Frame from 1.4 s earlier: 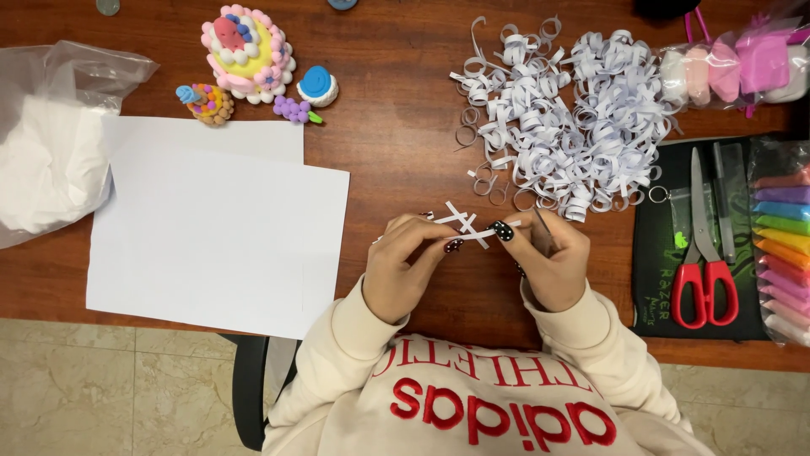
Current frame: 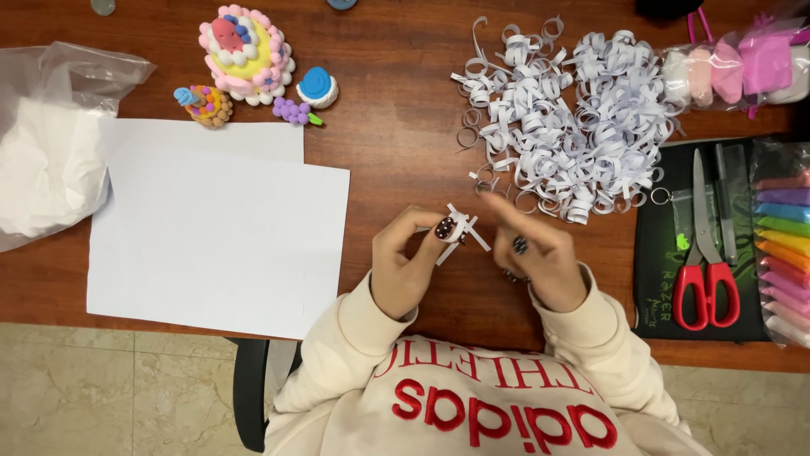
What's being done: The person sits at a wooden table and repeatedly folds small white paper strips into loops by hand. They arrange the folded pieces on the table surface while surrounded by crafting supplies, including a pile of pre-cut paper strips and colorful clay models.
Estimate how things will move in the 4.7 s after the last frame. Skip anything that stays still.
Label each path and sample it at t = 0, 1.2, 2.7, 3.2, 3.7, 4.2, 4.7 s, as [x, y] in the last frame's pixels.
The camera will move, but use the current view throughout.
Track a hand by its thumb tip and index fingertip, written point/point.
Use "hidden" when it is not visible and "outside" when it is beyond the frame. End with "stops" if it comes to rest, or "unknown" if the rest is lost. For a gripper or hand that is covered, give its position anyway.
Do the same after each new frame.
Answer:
white paper strip: [458, 228] [475, 238] [510, 234] hidden hidden hidden hidden
white paper strip: hidden hidden hidden [423, 236] [403, 243] [464, 256] [461, 261]
thin metal blade: hidden hidden [558, 232] [590, 192] [562, 225] [499, 259] [516, 259]
left hand: [444, 224]/[454, 230] [467, 243]/[477, 252] [467, 249]/[477, 250] [433, 248]/[425, 229] [430, 232]/[422, 232] [475, 246]/[443, 179] [446, 231]/[457, 183]
right hand: [511, 245]/[492, 198] [493, 244]/[472, 217] [512, 234]/[518, 216] [567, 198]/[587, 166] [528, 219]/[537, 189] [459, 265]/[461, 239] [463, 254]/[461, 248]

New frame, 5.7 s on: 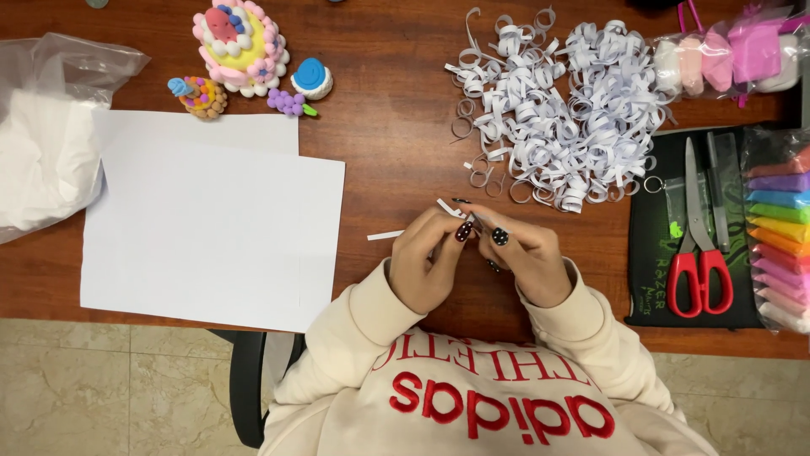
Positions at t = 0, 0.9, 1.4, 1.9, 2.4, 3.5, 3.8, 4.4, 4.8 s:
white paper strip: [472, 223] [498, 210] [468, 225] [483, 217] [464, 220] [496, 212] [466, 224] [465, 227] [484, 224]
left hand: [461, 225]/[472, 233] [466, 238]/[477, 250] [452, 225]/[465, 235] [467, 238]/[474, 247] [455, 229]/[461, 242] [474, 246]/[480, 258] [454, 235]/[461, 246] [457, 240]/[465, 251] [471, 249]/[476, 262]
right hand: [494, 230]/[467, 206] [542, 202]/[516, 176] [489, 237]/[471, 207] [494, 224]/[480, 197] [476, 246]/[456, 201] [532, 205]/[513, 176] [488, 245]/[466, 209] [514, 231]/[491, 194] [542, 202]/[512, 174]

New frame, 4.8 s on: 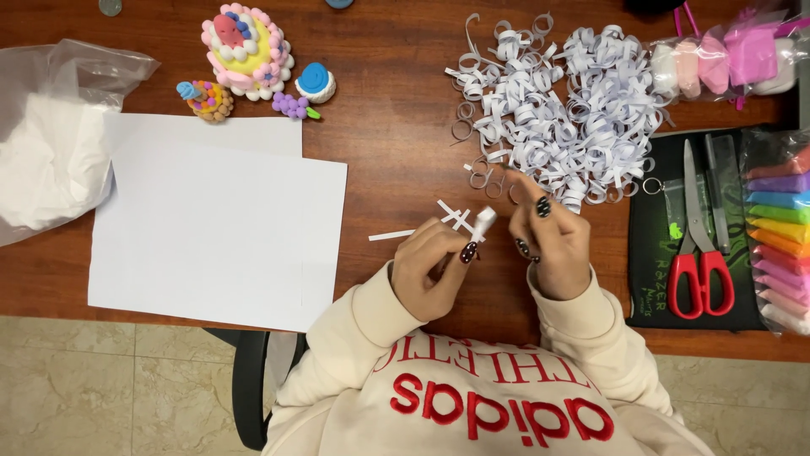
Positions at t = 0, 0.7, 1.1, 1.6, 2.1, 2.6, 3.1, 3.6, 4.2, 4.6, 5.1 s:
white paper strip: [483, 222] [448, 224] [474, 233] [475, 239] [524, 214] hidden hidden hidden hidden hidden hidden
white paper strip: [459, 220] [459, 220] [459, 220] [459, 220] [459, 220] [459, 220] [459, 220] [459, 220] [450, 221] [436, 215] [433, 217]
white paper strip: [394, 234] [394, 234] [394, 234] [394, 234] [394, 234] [394, 234] [394, 234] [394, 234] [394, 234] [377, 249] [380, 247]
thin metal blade: hidden [482, 250] [507, 239] [537, 225] [566, 212] [575, 191] [548, 233] [521, 260] [512, 272] [508, 272] [505, 278]
left hand: [470, 246]/[475, 259] [449, 231]/[456, 244] [465, 244]/[472, 253] [467, 248]/[472, 263] [471, 246]/[479, 245] [429, 253]/[417, 218] [422, 242]/[414, 245] [412, 246]/[402, 251] [481, 294]/[466, 246] [471, 286]/[457, 237] [461, 269]/[440, 229]
right hand: [541, 201]/[511, 174] [492, 260]/[462, 218] [489, 244]/[467, 219] [543, 238]/[506, 186] [525, 218]/[531, 201] [572, 194]/[579, 159] [533, 231]/[536, 205] [502, 259]/[501, 238] [493, 262]/[490, 245] [488, 266]/[486, 248] [483, 266]/[480, 248]

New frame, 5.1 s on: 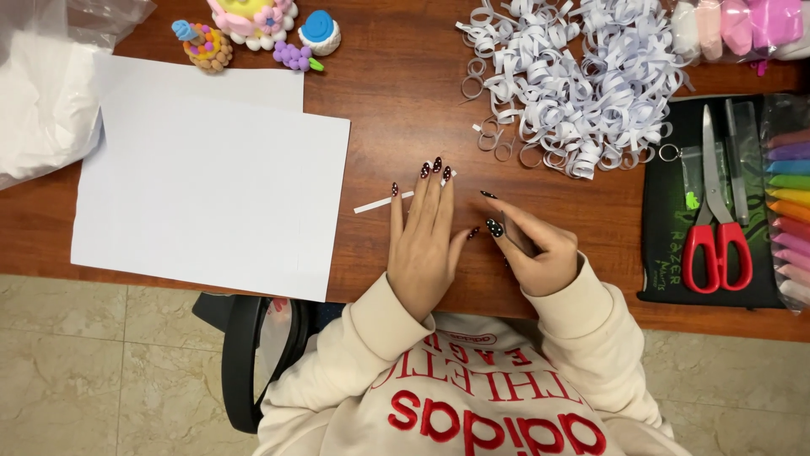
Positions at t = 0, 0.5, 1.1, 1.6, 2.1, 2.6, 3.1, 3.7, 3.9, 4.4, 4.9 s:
white paper strip: hidden hidden [480, 221] [483, 223] [478, 193] [468, 213] [458, 211] [454, 215] [458, 218] [457, 217] [466, 226]
white paper strip: [441, 174] [438, 170] [424, 174] stops
thin metal blade: [518, 234] [504, 221] [525, 208] [539, 207] [477, 221] hidden hidden hidden [464, 233] [466, 232] [499, 221]
left hand: [470, 228]/[450, 181] [438, 198]/[462, 168] [465, 228]/[465, 165] [473, 230]/[477, 227] [450, 206]/[459, 206] [456, 210]/[463, 213] [444, 204]/[455, 208] [436, 208]/[449, 218] [439, 209]/[454, 218] [440, 209]/[454, 218] [446, 213]/[460, 222]
right hand: [494, 223]/[491, 202] [478, 209]/[482, 172] [486, 208]/[482, 198] [495, 209]/[491, 211] [484, 229]/[457, 189] [482, 222]/[461, 199] [485, 231]/[468, 190] [533, 204]/[513, 168] [463, 239]/[454, 201] [458, 233]/[445, 189] [473, 226]/[458, 199]

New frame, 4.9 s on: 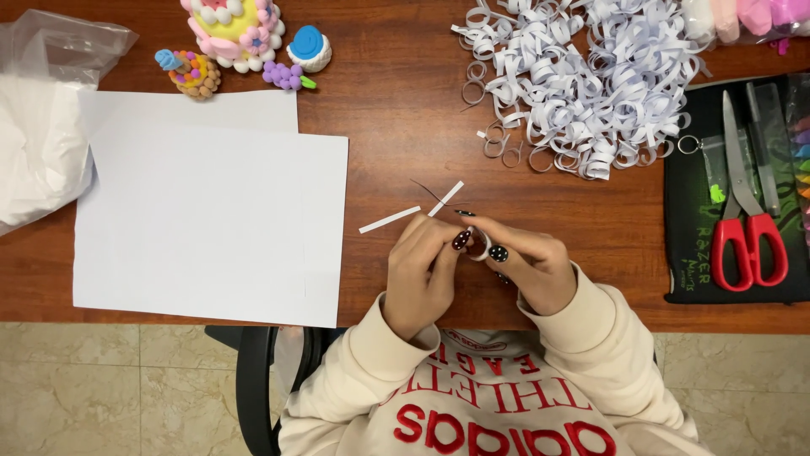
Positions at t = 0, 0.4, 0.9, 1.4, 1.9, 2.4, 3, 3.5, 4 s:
white paper strip: [480, 247] [473, 248] [526, 210] hidden hidden hidden hidden hidden hidden
white paper strip: [443, 201] [443, 201] [443, 201] [443, 201] [431, 210] [472, 220] [456, 209] [491, 235] [483, 221]
thin metal blade: [514, 239] [541, 227] [572, 214] [557, 220] [528, 241] [497, 265] [558, 219] [477, 230] [475, 237]
left hand: [458, 235]/[473, 243] [461, 241]/[472, 255] [470, 238]/[476, 243] [380, 214]/[401, 202] [379, 222]/[396, 207] [427, 218]/[425, 186] [426, 217]/[442, 225] [452, 231]/[463, 246] [439, 228]/[456, 245]
right hand: [487, 246]/[468, 217] [561, 219]/[530, 171] [523, 209]/[534, 189] [548, 209]/[533, 176] [450, 244]/[420, 214] [470, 262]/[449, 216] [528, 211]/[492, 172] [492, 231]/[454, 217] [492, 245]/[450, 218]

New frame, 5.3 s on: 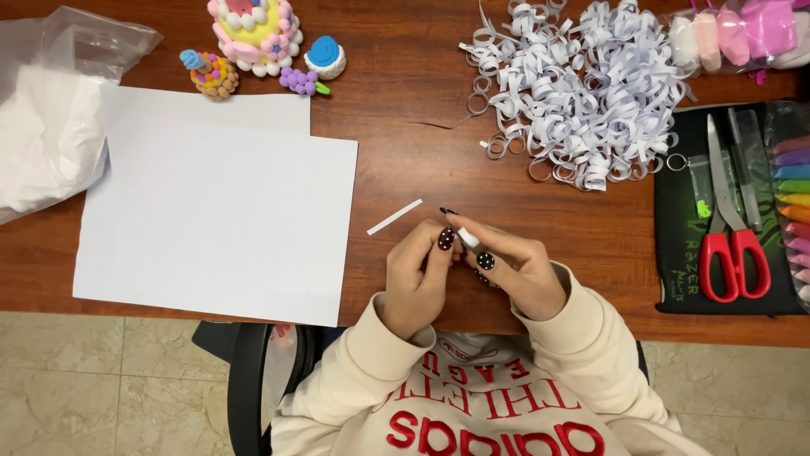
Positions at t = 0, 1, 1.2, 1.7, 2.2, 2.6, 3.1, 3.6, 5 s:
white paper strip: [467, 237] [441, 244] [442, 235] [468, 228] [490, 271] hidden hidden hidden hidden
white paper strip: [442, 127] [442, 127] [442, 127] [442, 127] [442, 127] [442, 127] [442, 127] [452, 129] [534, 199]
thin metal blade: [471, 251] [524, 213] [460, 254] [489, 221] [581, 223] [599, 227] [598, 229] [594, 227] [516, 216]
left hand: [445, 230]/[460, 251] [421, 242]/[441, 261] [423, 230]/[441, 252] [443, 247]/[457, 271] [457, 268]/[463, 266] [595, 129]/[565, 148] [441, 66]/[455, 69] [430, 127]/[425, 131] [494, 205]/[505, 208]
right hand: [473, 253]/[453, 213] [535, 224]/[514, 182] [482, 259]/[462, 220] [493, 236]/[485, 201] [592, 240]/[573, 190] [605, 254]/[593, 207] [604, 253]/[590, 210] [601, 252]/[585, 207] [531, 226]/[501, 189]

